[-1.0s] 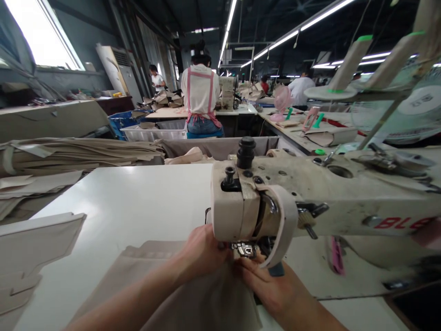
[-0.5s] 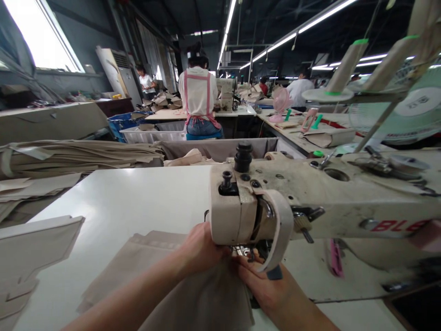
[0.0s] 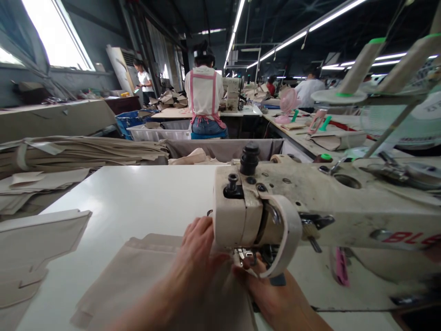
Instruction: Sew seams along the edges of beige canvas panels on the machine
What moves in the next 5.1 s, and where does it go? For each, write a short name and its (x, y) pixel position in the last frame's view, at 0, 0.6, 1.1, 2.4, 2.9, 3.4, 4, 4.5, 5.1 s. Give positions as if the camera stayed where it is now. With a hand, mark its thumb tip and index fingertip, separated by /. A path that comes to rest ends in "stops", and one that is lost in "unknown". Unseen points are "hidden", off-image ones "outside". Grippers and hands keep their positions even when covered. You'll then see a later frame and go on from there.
beige canvas panel: (169, 290) (163, 310) (165, 308) (162, 297) (172, 261) (161, 300) (182, 327) (180, 330) (187, 328)
left hand: (233, 272)/(229, 247) (231, 328)/(236, 311) (227, 299)/(231, 315) (223, 283)/(232, 279) unknown
right hand: (245, 273)/(233, 275) (243, 301)/(238, 274) (234, 327)/(236, 290) outside (247, 295)/(231, 281) (261, 303)/(247, 273) (242, 297)/(234, 283) (238, 292)/(233, 288) (237, 283)/(233, 285)

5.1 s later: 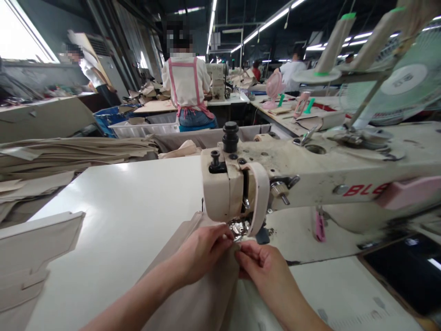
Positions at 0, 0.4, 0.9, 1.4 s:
beige canvas panel: (189, 292) (196, 284) (202, 283) (192, 298)
left hand: (227, 240)/(231, 248) (220, 238)/(221, 243) (215, 222)/(219, 225) unknown
right hand: (230, 250)/(228, 254) (231, 276)/(224, 259) (232, 271)/(228, 251) (237, 304)/(240, 254)

